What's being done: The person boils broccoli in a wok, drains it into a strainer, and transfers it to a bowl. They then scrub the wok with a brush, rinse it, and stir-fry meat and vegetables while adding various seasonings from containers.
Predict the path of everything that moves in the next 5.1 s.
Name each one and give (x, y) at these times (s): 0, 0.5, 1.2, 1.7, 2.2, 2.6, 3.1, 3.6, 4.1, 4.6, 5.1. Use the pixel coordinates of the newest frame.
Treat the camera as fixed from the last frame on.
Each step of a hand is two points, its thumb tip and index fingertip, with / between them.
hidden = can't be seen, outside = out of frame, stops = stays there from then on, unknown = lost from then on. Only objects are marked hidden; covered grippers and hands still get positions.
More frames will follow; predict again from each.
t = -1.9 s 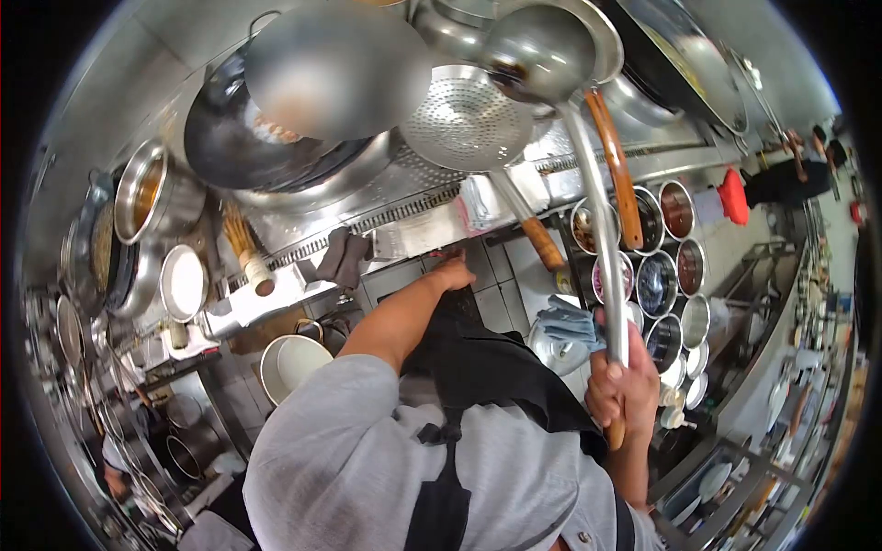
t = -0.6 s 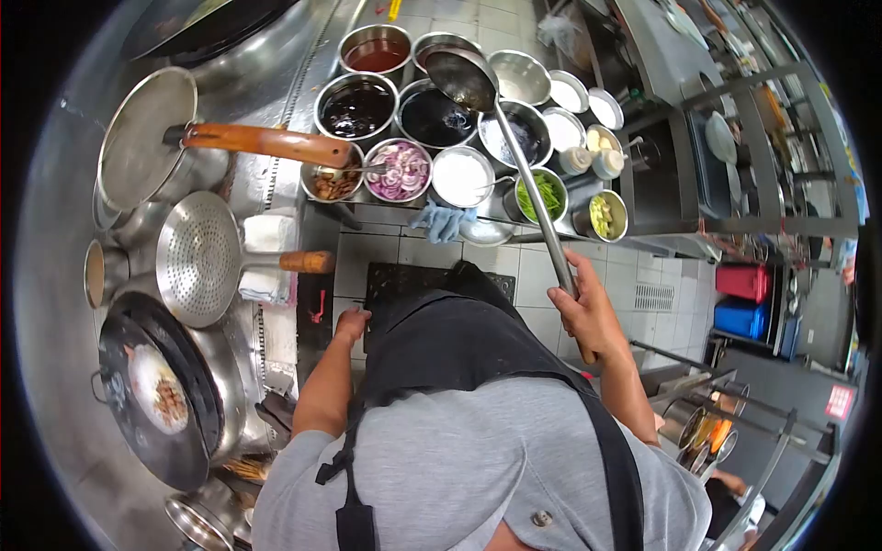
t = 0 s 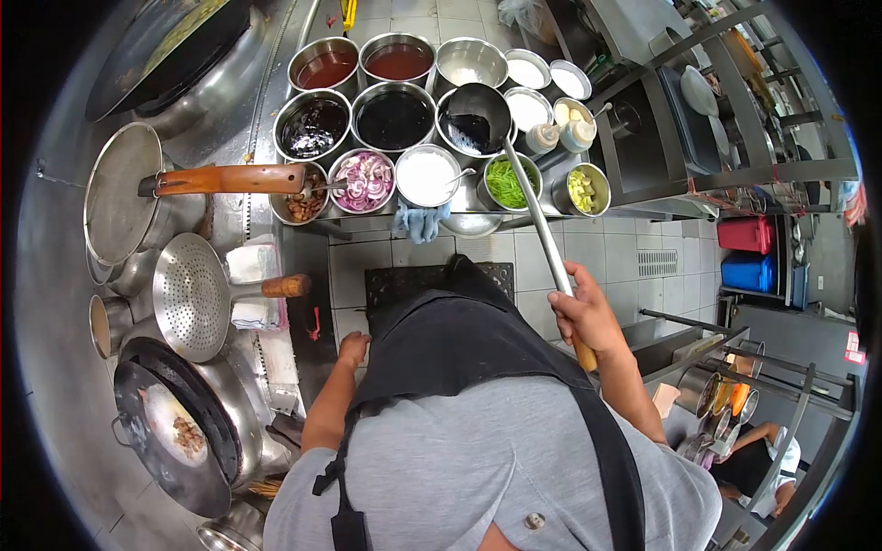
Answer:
long steel ladle with wooden handle: (526, 186) (535, 179) (292, 179) (153, 430) (176, 257) (369, 127) (392, 142) (401, 132) (330, 99) (190, 428) (192, 467)
left hand: (373, 338)/(368, 334) (373, 338)/(365, 323) (356, 332)/(350, 312) (221, 469)/(204, 473) (215, 443)/(203, 447) (217, 434)/(201, 443) (229, 431)/(212, 440) (231, 430)/(218, 438) (234, 434)/(220, 439) (235, 452)/(224, 457) (240, 466)/(229, 471)
right hand: (550, 296)/(556, 267) (556, 293)/(560, 265) (443, 318)/(422, 263) (242, 428)/(209, 407) (310, 315)/(293, 278) (473, 212)/(455, 182) (492, 204)/(471, 181) (491, 188)/(468, 176) (456, 176)/(423, 153) (250, 415)/(223, 400) (219, 458)/(208, 439)

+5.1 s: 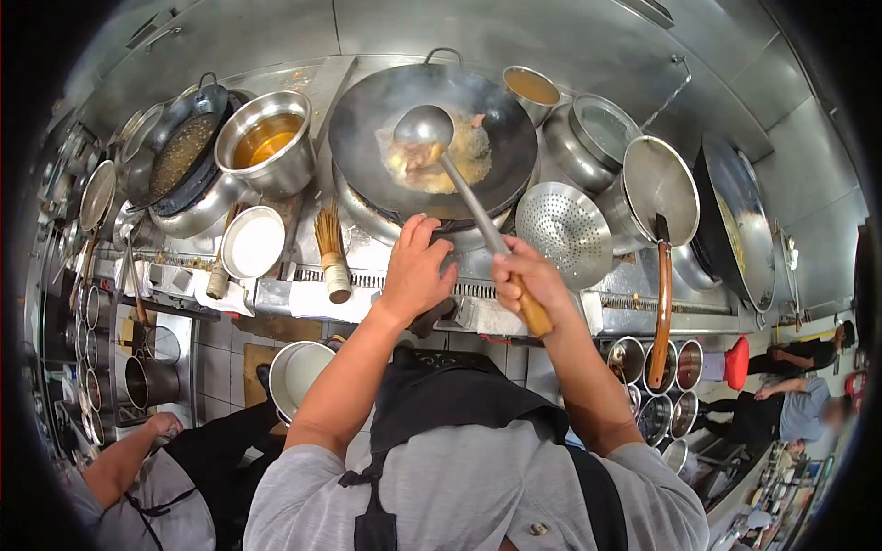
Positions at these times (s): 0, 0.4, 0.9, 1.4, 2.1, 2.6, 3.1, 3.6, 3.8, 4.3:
long steel ladle with wooden handle: (469, 200) (481, 178) (458, 173) (538, 189) (466, 186) (524, 213) (493, 222) (557, 190) (629, 243) (664, 449)
black wok with meat: (433, 142) (433, 142) (433, 142) (434, 159) (431, 163) (432, 162) (437, 144) (446, 144) stops
left hand: (451, 266)/(449, 249) (455, 265)/(452, 249) (453, 265)/(451, 249) (458, 256)/(457, 249) (456, 258)/(452, 258) (457, 249)/(453, 249) (455, 231)/(452, 227) (558, 249)/(552, 208) (604, 310)/(610, 253) (638, 478)/(646, 449)
right hand: (492, 263)/(494, 242) (499, 235)/(505, 208) (480, 238)/(483, 208) (548, 272)/(558, 238) (487, 250)/(489, 215) (525, 291)/(537, 256) (498, 330)/(509, 301) (491, 340)/(498, 304) (581, 408)/(604, 377) (646, 536)/(644, 538)

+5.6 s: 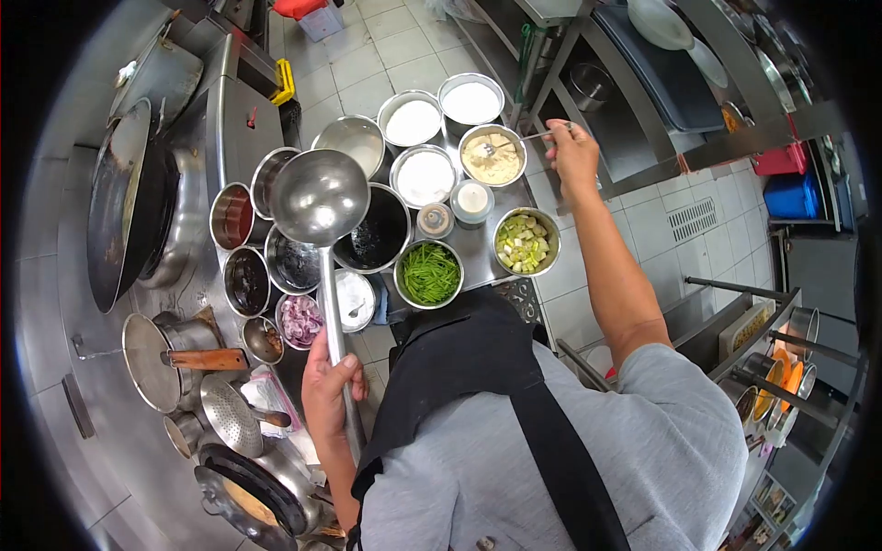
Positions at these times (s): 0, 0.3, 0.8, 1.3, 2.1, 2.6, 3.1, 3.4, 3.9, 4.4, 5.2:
long steel ladle with wooden handle: (331, 296) (353, 273) (329, 280) (337, 271) (350, 273) (317, 284) (313, 293) (322, 285) (320, 302) (319, 292) (254, 457)
small metal seasoning spoon: (517, 141) (436, 96) (424, 106) (424, 153) (499, 155) (501, 154) (501, 154) (501, 154) (501, 154) hidden hidden
squeeze bottle of dark sauce: (471, 202) (471, 202) (471, 202) (471, 202) (471, 202) (470, 203) (449, 172) (407, 274) (425, 292) (486, 194) (387, 336)
left hand: (355, 356)/(340, 319) (368, 321)/(358, 285) (351, 328)/(340, 295) (355, 319)/(347, 285) (366, 335)/(357, 292) (340, 352)/(330, 309) (334, 358)/(325, 312) (345, 356)/(334, 309) (342, 353)/(330, 307) (338, 357)/(332, 308) (259, 465)/(246, 436)
right hand: (550, 122)/(544, 124) (463, 76)/(460, 72) (447, 76)/(445, 82) (437, 127)/(434, 123) (506, 148)/(515, 122) (460, 226)/(470, 178) (425, 235)/(439, 118) (374, 268)/(380, 234) (396, 272)/(396, 273) (458, 219)/(481, 163) (310, 322)/(277, 261)

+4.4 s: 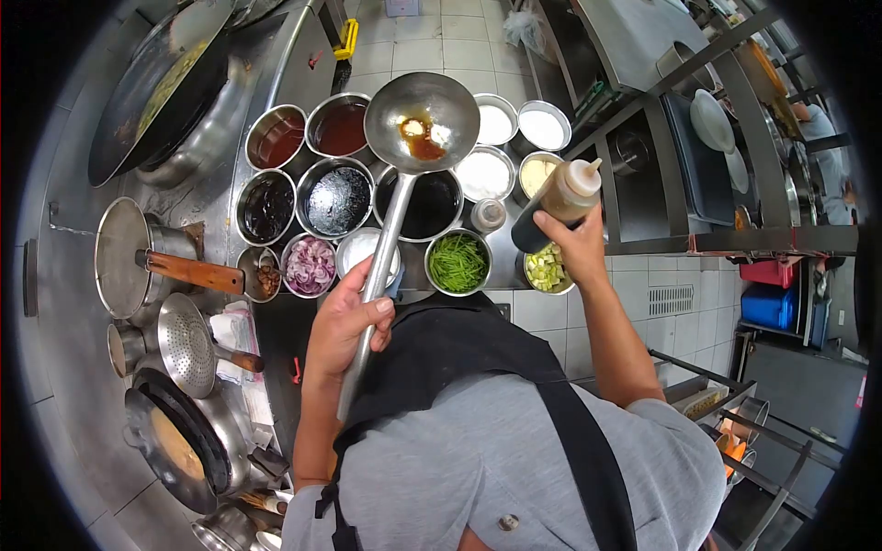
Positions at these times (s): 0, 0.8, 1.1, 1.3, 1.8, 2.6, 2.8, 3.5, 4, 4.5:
long steel ladle with wooden handle: (389, 231) (231, 393) (157, 451) (166, 470) (184, 482) (180, 472) (178, 461) (157, 448) (161, 449) (180, 436)
black wok with meat: (172, 444) (172, 444) (172, 444) (172, 444) (172, 444) (160, 492) (166, 490) (176, 492) (184, 492) (170, 490)
squeeze bottle of dark sauce: (555, 207) (475, 289) hidden hidden hidden hidden hidden hidden hidden hidden
left hand: (390, 302)/(388, 254) (238, 404)/(229, 366) (162, 443)/(154, 421) (196, 483)/(181, 483) (223, 489)/(203, 493) (209, 484)/(203, 488) (202, 483)/(207, 488) (211, 492)/(217, 497) (211, 492)/(216, 497) (201, 482)/(208, 487)
right hand: (534, 217)/(562, 180) (405, 249)/(391, 177) (228, 490)/(216, 461) (194, 479)/(184, 455) (188, 470)/(191, 471) (202, 460)/(186, 449) (198, 453)/(183, 440) (185, 448)/(166, 435) (197, 436)/(175, 436) (224, 443)/(214, 430)

